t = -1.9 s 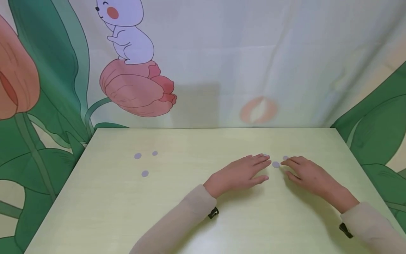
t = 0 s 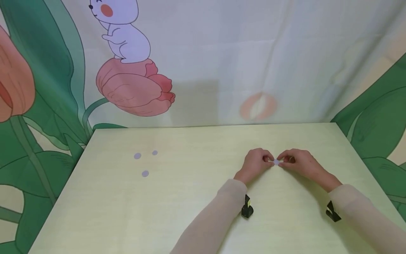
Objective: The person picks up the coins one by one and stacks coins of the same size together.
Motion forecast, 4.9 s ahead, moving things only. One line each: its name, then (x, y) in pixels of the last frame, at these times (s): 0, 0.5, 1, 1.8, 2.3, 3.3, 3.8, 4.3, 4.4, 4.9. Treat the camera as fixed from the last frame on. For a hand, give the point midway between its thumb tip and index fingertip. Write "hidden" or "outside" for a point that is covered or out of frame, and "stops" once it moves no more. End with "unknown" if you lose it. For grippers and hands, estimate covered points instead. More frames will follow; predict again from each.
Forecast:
large silver coin: (277, 162) (276, 163) (273, 163) (272, 163) (271, 163) (265, 165) (262, 164) (259, 165) (257, 165) (255, 165)
left hand: (261, 158) (262, 157) (259, 160) (258, 159) (257, 158) (252, 161) (248, 160) (246, 161) (244, 161) (242, 161)
right hand: (266, 158) (265, 160) (263, 160) (262, 159) (261, 158) (256, 160) (253, 160) (251, 161) (249, 161) (247, 161)

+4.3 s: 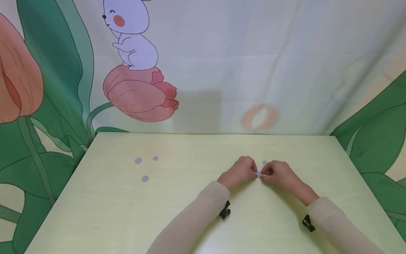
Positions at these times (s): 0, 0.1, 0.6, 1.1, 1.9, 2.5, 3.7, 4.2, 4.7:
large silver coin: (259, 174) (257, 174) (254, 174) (249, 173) (243, 174) (240, 173) (232, 173) stops
left hand: (246, 170) (244, 170) (241, 170) (237, 170) (232, 170) (229, 169) (221, 168) stops
right hand: (250, 171) (248, 171) (246, 170) (242, 170) (237, 170) (234, 170) (228, 168) stops

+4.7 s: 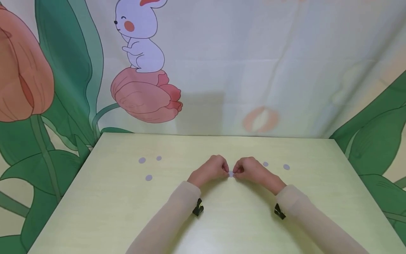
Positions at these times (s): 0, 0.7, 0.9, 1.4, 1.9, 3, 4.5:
large silver coin: (231, 174) (226, 172) (223, 171) (219, 170) (213, 169) (207, 171) (208, 170)
left hand: (221, 169) (217, 168) (213, 167) (211, 166) (204, 165) (200, 167) (199, 166)
right hand: (226, 169) (223, 168) (219, 167) (216, 166) (210, 165) (205, 166) (204, 165)

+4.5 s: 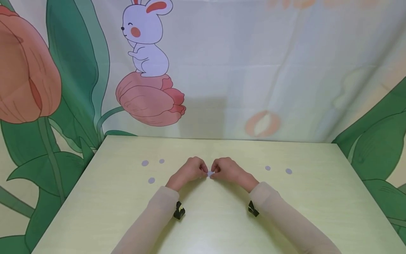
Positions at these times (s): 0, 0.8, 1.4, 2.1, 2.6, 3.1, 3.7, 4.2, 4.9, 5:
left hand: (202, 169) (202, 170) (201, 170) (202, 170) (201, 170) (201, 170) (185, 157) (158, 156) (144, 158) (145, 158)

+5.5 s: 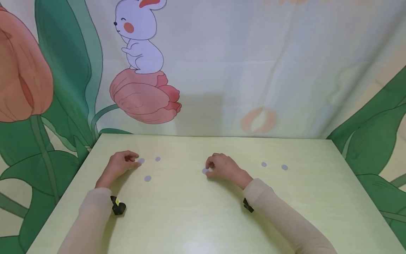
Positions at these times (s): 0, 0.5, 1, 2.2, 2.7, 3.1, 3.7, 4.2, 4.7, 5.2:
large silver coin: (205, 171) (204, 170) (205, 170) (180, 172) (164, 172) (164, 171) (168, 171) (175, 172) (207, 172) (207, 172)
right hand: (202, 167) (201, 167) (202, 167) (205, 167) (181, 168) (165, 168) (169, 167) (176, 168) (202, 167) (202, 168)

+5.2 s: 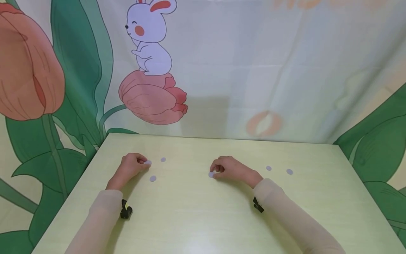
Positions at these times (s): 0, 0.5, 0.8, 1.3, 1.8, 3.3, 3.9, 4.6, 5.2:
large silver coin: (148, 163) (150, 163) (154, 162) (161, 161) (169, 161) (191, 164) (199, 167) (209, 174) (211, 173)
left hand: (150, 159) (151, 159) (156, 158) (162, 157) (169, 158) (190, 160) (196, 164) (203, 170) (204, 170)

